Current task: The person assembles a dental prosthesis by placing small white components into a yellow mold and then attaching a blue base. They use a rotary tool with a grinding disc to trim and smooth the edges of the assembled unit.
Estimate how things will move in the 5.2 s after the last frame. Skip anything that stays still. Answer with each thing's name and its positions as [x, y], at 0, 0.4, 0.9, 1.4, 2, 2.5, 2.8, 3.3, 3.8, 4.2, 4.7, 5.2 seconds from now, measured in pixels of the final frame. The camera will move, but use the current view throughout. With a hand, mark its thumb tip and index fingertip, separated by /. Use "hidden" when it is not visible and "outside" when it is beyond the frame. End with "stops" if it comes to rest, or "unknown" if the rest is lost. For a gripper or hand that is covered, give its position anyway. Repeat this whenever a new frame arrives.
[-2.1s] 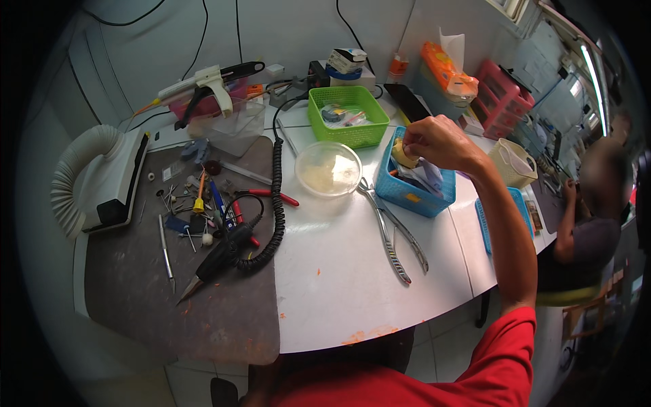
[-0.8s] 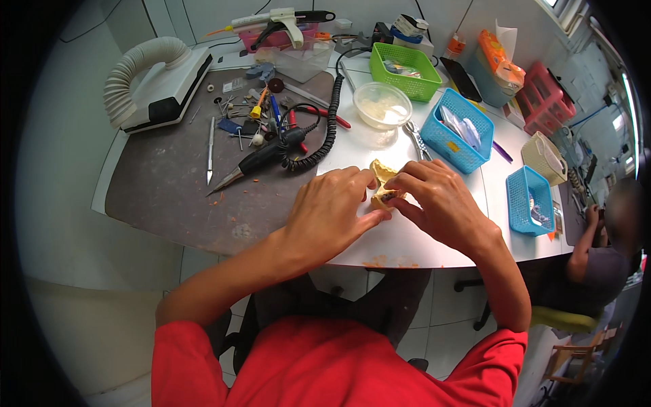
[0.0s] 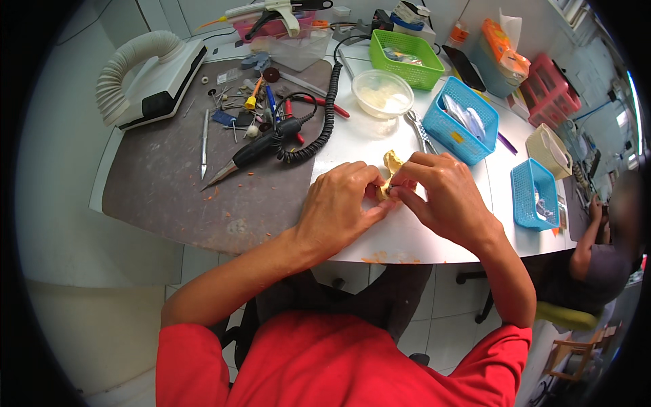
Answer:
yellow dental model: [391, 175] [396, 179] [401, 178] [406, 178] [398, 180] stops
small gray dental bridge: [391, 191] [403, 165] [346, 172] [296, 180] stops
left hand: [389, 202]/[376, 189] [389, 204]/[377, 188] [388, 207]/[384, 172] [402, 213]/[387, 183] [400, 266]/[403, 227] [295, 303]/[291, 279] [292, 298]/[277, 271] [290, 304]/[276, 280] [287, 303]/[274, 280] [276, 292]/[264, 275] [269, 302]/[263, 291] [306, 223]/[304, 207]
right hand: [400, 191]/[402, 186] [411, 168]/[412, 164] [316, 171]/[318, 167] [341, 85]/[349, 82] [411, 75]/[402, 64] [361, 18]/[362, 19] [321, 9]/[326, 9] [288, 21]/[311, 17] [290, 22]/[315, 18] [452, 17]/[475, 8] [498, 296]/[500, 294] [400, 297]/[418, 278]

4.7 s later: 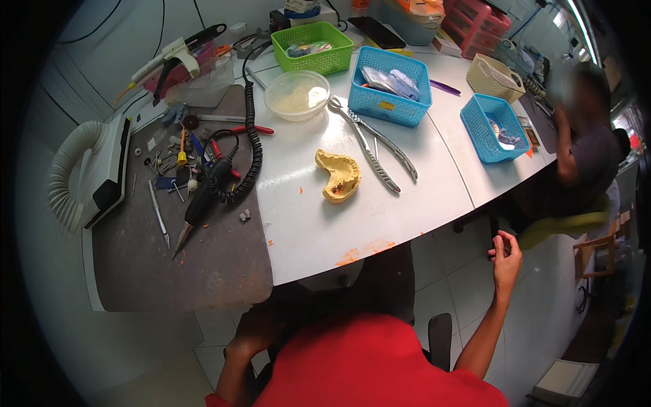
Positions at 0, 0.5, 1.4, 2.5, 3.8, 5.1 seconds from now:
purple toothbrush: [439, 85] [439, 85] [439, 85] [439, 85] [455, 87] [413, 32]
left hand: [284, 327]/[275, 319] [268, 255]/[261, 240] [242, 224]/[249, 201] [235, 221]/[242, 206] [247, 226]/[234, 209] [238, 232]/[231, 215]
right hand: [497, 236]/[499, 233] [405, 272]/[415, 246] [436, 283]/[432, 274] unknown

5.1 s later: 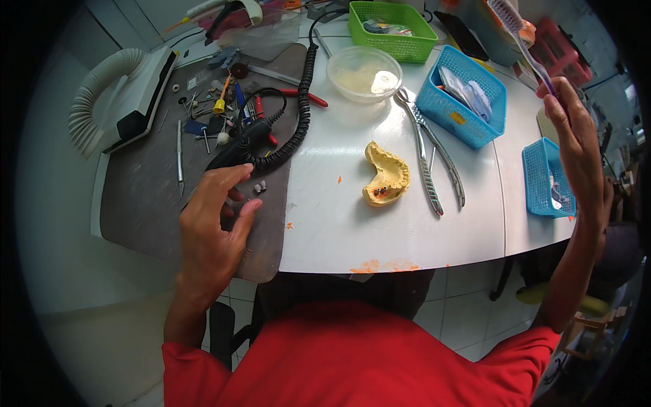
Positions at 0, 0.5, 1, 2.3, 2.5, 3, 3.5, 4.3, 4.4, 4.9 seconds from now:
yellow dental model: [389, 175] [389, 171] [409, 336] [364, 245] [367, 244] [374, 241] [372, 244] [367, 243] [367, 242] [372, 244]
purple toothbrush: [529, 56] [371, 195] [464, 394] hidden hidden hidden hidden [402, 256] [396, 254] [412, 254]
left hand: [259, 201]/[257, 181] [374, 316]/[380, 290] [409, 363]/[400, 325] [357, 230]/[366, 236] [360, 225]/[364, 226] [380, 217]/[383, 222] [373, 221]/[380, 226] [363, 217]/[370, 223] [364, 220]/[371, 227] [368, 223]/[374, 227]
right hand: [549, 104]/[543, 93] [406, 190]/[407, 174] [422, 345]/[433, 338] [417, 262]/[413, 263] [408, 257]/[403, 257] [416, 252]/[414, 251] [419, 261]/[416, 259] [404, 265]/[403, 267] [402, 264]/[401, 266] [416, 267]/[412, 269]

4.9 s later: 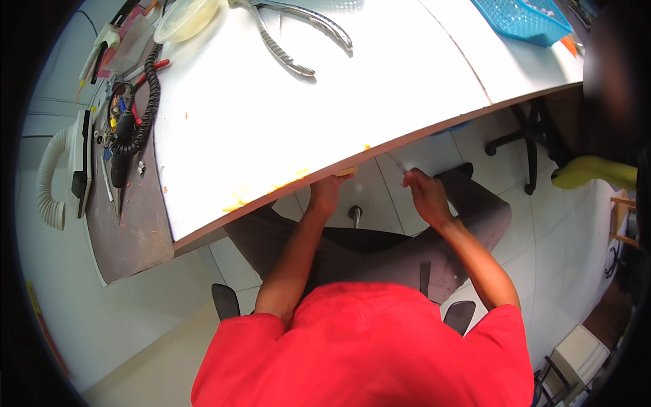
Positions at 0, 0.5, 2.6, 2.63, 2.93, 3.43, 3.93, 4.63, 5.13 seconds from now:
yellow dental model: [345, 173] [339, 171] [378, 179] [379, 180] [371, 173] [362, 172] [366, 178] [349, 177] [351, 183]
purple toothbrush: [399, 166] [378, 183] [396, 157] [396, 157] [407, 175] [381, 189] [381, 188] [440, 178] [405, 174]
left hand: [331, 152]/[341, 153] [339, 161]/[337, 154] [363, 163]/[376, 167] [363, 164]/[377, 168] [350, 165]/[364, 166] [347, 162]/[365, 161] [358, 168]/[374, 167] [329, 152]/[360, 164] [330, 154]/[361, 173]
right hand: [410, 179]/[407, 184] [398, 192]/[395, 197] [391, 165]/[391, 155] [393, 163]/[393, 154] [418, 191]/[419, 193] [396, 203]/[399, 199] [407, 196]/[410, 196] [447, 187]/[450, 191] [419, 184]/[420, 193]

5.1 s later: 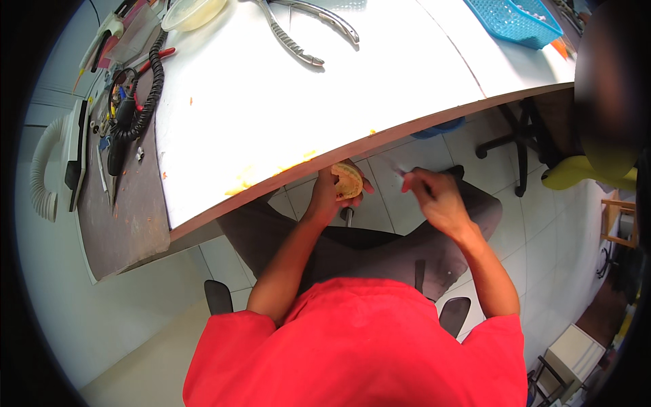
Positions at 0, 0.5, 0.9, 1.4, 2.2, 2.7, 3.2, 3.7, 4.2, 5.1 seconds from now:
yellow dental model: [347, 180] [340, 177] [343, 175] [341, 172] [338, 176] [348, 179] [362, 179] [359, 237] [310, 107] [213, 54]
purple toothbrush: [400, 172] [380, 196] [395, 189] [391, 184] [394, 172] [395, 192] [388, 203] [478, 92] [411, 14] [411, 14]
left hand: [326, 151]/[357, 171] [317, 149]/[351, 160] [321, 149]/[342, 147] [308, 151]/[326, 141] [301, 153]/[327, 143] [317, 156]/[344, 149] [348, 167]/[368, 166] [340, 223]/[371, 213] [211, 147]/[281, 70] [255, 230]/[243, 226]
right hand: [414, 181]/[414, 190] [398, 205]/[404, 211] [397, 198]/[402, 206] [398, 195]/[405, 201] [405, 190]/[411, 194] [410, 202]/[417, 206] [409, 218]/[416, 221] [519, 144]/[509, 113] [305, 144]/[232, 63] [238, 12]/outside

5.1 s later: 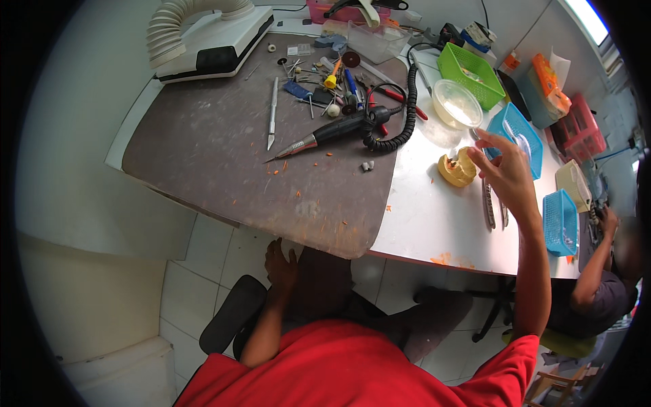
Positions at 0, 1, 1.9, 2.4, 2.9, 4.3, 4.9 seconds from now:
small gray dental bridge: [367, 166] [367, 166] [367, 166] [367, 166] [367, 166] [395, 161] [396, 113]
purple toothbrush: [521, 215] [521, 215] [521, 215] [521, 215] [521, 215] [493, 195] [459, 189]
left hand: [290, 254]/[280, 242] [281, 290]/[265, 274] [282, 281]/[265, 265] [258, 295]/[254, 290] [315, 293]/[334, 237] [394, 170]/[394, 159] [387, 122]/[388, 112]
right hand: [477, 153]/[479, 134] [350, 299]/[349, 295] [351, 286]/[350, 280] [337, 303]/[331, 287] [538, 238]/[537, 231] [500, 232]/[504, 211] [455, 228]/[462, 189]

